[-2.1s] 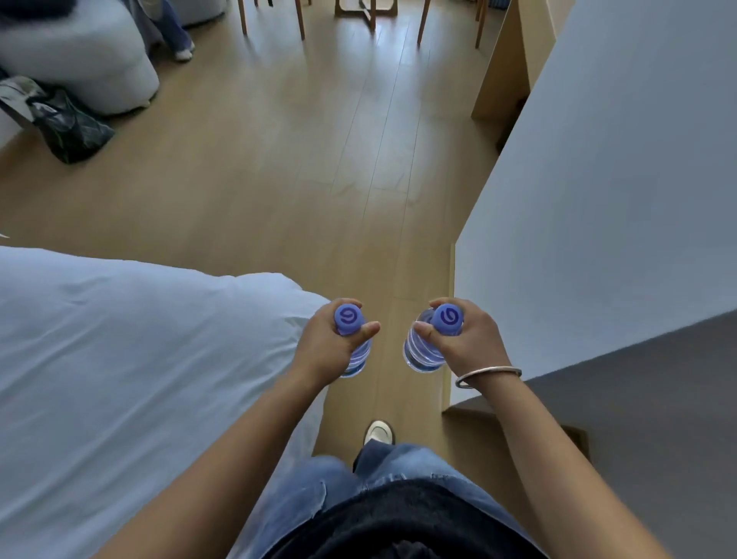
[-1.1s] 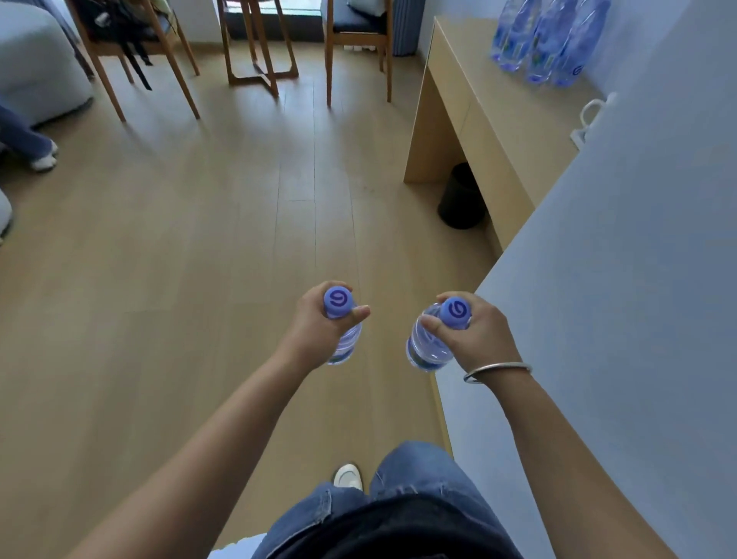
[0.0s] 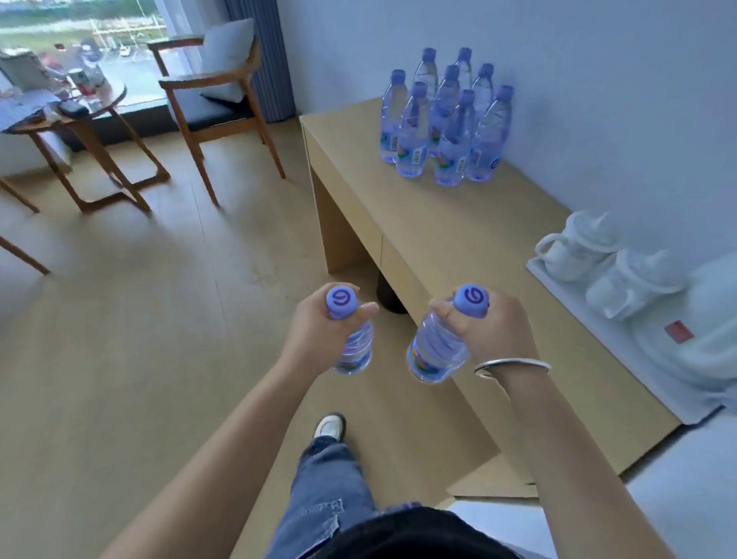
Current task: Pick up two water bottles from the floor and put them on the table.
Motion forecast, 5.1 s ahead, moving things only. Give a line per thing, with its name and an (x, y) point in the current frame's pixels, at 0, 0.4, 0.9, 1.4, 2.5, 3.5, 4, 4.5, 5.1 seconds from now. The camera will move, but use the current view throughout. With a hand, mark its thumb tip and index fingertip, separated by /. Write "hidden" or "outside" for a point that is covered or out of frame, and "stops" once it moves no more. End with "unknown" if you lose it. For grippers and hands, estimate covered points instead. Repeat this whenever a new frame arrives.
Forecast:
clear water bottle with blue cap: (349, 332) (399, 205) (414, 151) (417, 148) hidden hidden hidden hidden hidden
clear water bottle with blue cap: (443, 339) (451, 177) (433, 106) (438, 118) (389, 200) hidden hidden hidden hidden
left hand: (373, 303)/(360, 296) (424, 186)/(417, 180) (440, 137)/(434, 140) (436, 148)/(430, 131) (424, 537)/(464, 542) unknown
right hand: (431, 299)/(453, 314) (455, 181)/(465, 193) (441, 139)/(460, 144) (448, 148)/(461, 157) outside unknown

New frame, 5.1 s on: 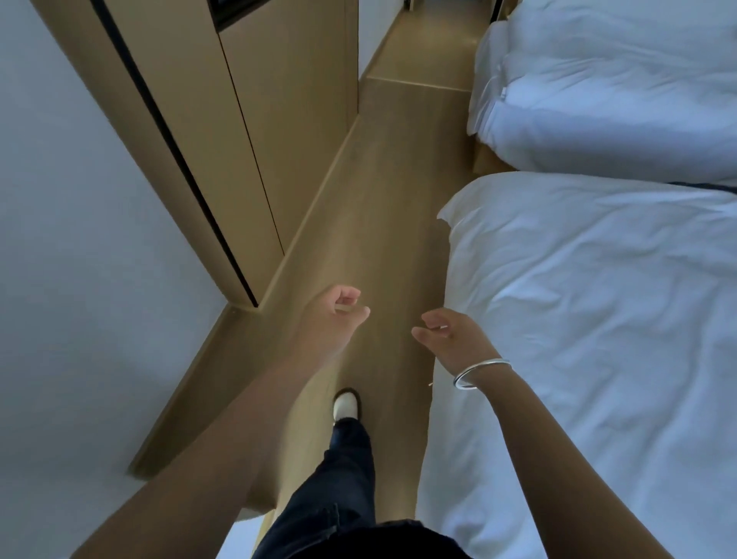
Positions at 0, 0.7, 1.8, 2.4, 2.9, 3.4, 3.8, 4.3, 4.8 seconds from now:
left hand: (366, 303)/(363, 291) (386, 128)/(383, 129) (426, 54)/(426, 51) (412, 17)/(411, 19) (416, 1)/(416, 3) outside outside outside (378, 27)/(377, 27)
right hand: (412, 326)/(419, 316) (418, 146)/(424, 149) (455, 59)/(457, 63) (435, 31)/(440, 35) (438, 9)/(441, 14) (434, 2)/(435, 7) outside outside (391, 22)/(389, 28)

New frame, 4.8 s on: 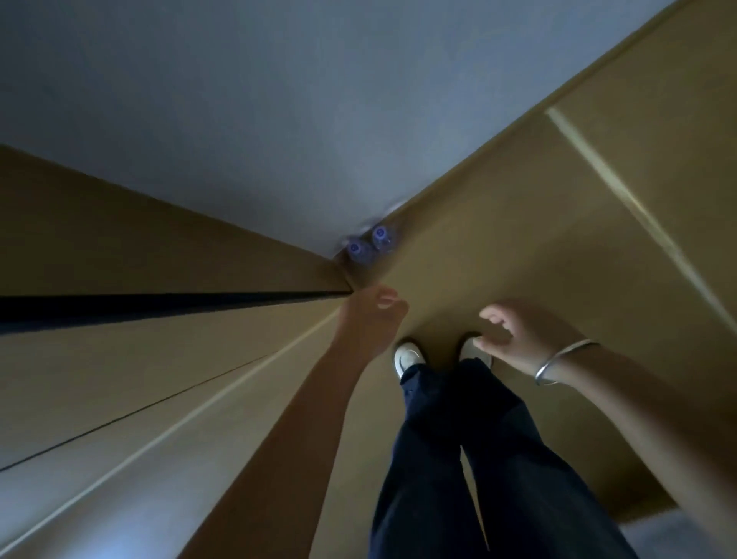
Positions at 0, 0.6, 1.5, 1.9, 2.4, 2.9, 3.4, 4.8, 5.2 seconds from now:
clear water bottle with blue cap: (359, 250) (359, 250) (384, 285) (380, 349) outside outside outside outside outside
clear water bottle with blue cap: (383, 237) (383, 237) (402, 272) (412, 326) (288, 518) outside outside outside outside
left hand: (404, 300)/(402, 294) (367, 263)/(360, 261) (387, 287)/(373, 282) (384, 360)/(359, 354) outside outside outside outside outside
right hand: (469, 333)/(475, 308) (391, 257)/(395, 246) (400, 262)/(396, 257) (411, 334)/(405, 328) outside outside outside outside outside

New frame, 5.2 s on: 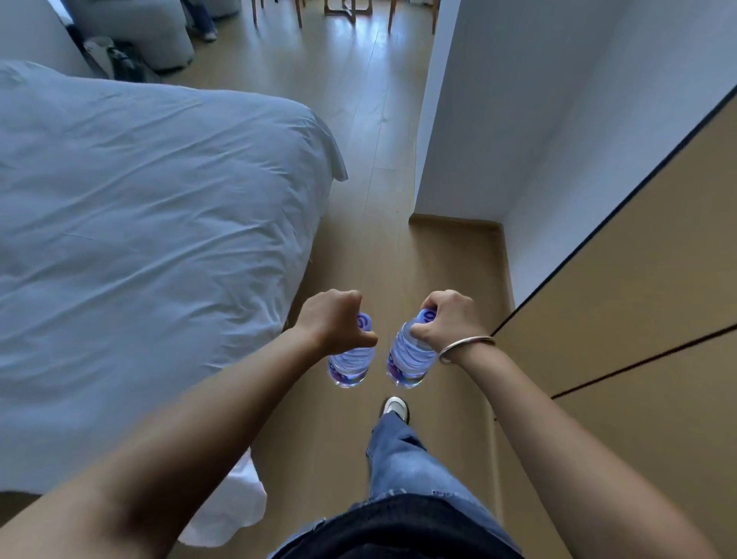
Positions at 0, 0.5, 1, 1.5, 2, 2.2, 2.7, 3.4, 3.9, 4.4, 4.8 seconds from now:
clear water bottle with blue cap: (351, 354) (389, 198) (376, 135) (351, 69) (357, 41) (362, 19) outside outside outside outside outside
clear water bottle with blue cap: (412, 350) (436, 171) (409, 103) (377, 35) (377, 10) outside outside outside outside outside outside
left hand: (370, 333)/(346, 318) (397, 184)/(378, 174) (388, 122)/(372, 112) (361, 60)/(349, 51) (360, 37)/(352, 30) (365, 16)/(357, 10) outside outside outside outside outside
right hand: (416, 323)/(421, 318) (431, 174)/(437, 172) (408, 121)/(413, 120) (385, 58)/(390, 59) (379, 38)/(383, 39) (383, 14)/(386, 14) outside outside outside outside outside

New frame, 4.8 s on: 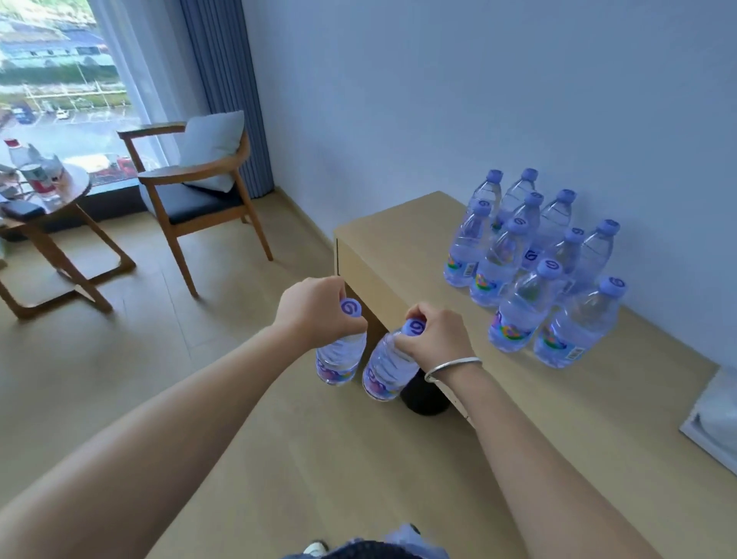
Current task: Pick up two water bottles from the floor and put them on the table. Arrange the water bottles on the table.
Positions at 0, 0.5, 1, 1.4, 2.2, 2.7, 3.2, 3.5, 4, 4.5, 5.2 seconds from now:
clear water bottle with blue cap: (341, 345) (346, 249) (387, 198) (395, 191) (396, 197) (392, 166) (388, 125) (397, 130) (406, 145) (412, 159) (438, 157)
clear water bottle with blue cap: (393, 362) (401, 273) (428, 229) (445, 237) (441, 244) stops
left hand: (359, 319)/(333, 309) (364, 231)/(344, 221) (399, 193)/(390, 182) (412, 190)/(405, 178) (375, 221)/(391, 212) (369, 207)/(381, 199) (361, 160)/(385, 162) (374, 161)/(390, 159) (389, 179)/(399, 175) (396, 197)/(408, 184) (428, 191)/(435, 179)
right hand: (398, 336)/(407, 328) (396, 232)/(403, 226) (429, 189)/(436, 178) (447, 194)/(452, 189) (384, 206)/(416, 201) (389, 162)/(411, 167) (400, 112)/(404, 118) (406, 109)/(429, 127) (408, 122)/(429, 137) (407, 148)/(423, 151) (433, 156)/(445, 142)

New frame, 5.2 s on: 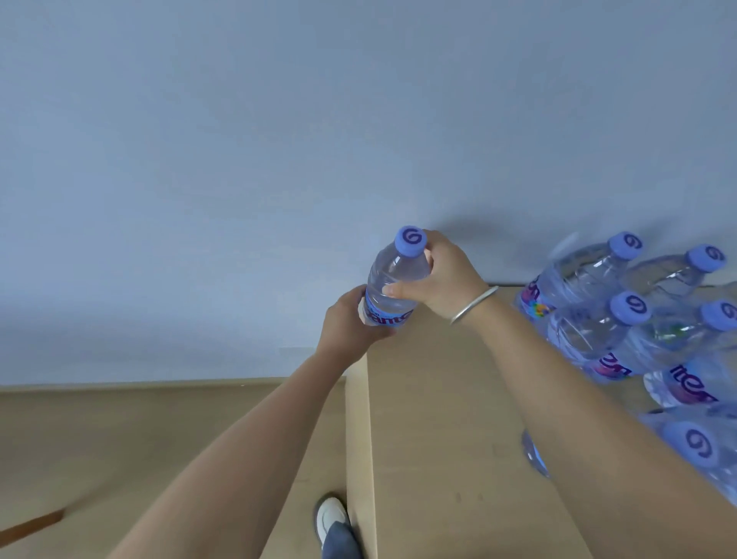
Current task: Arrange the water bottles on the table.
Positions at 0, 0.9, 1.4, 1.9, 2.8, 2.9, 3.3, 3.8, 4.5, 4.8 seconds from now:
clear water bottle with blue cap: (394, 280) (406, 261) (411, 265) stops
clear water bottle with blue cap: (592, 328) (592, 328) (592, 328) (581, 345) (613, 355) (601, 361) (605, 406) (558, 429) (438, 381) (422, 356)
left hand: (395, 330)/(382, 296) (402, 315)/(388, 288) (414, 369)/(379, 318) (489, 414)/(454, 351) (564, 409)/(527, 352) (564, 426)/(534, 375) (607, 538)/(589, 476) outside/(539, 480) (445, 456)/(422, 407) (428, 419)/(407, 376)
right hand: (380, 284)/(398, 249) (395, 267)/(410, 228) (572, 252)/(593, 224) (580, 326)/(606, 299) (715, 290)/outside (706, 296)/outside (609, 374)/(599, 341) (590, 442)/(522, 321) (448, 411)/(437, 349) (427, 384)/(424, 334)

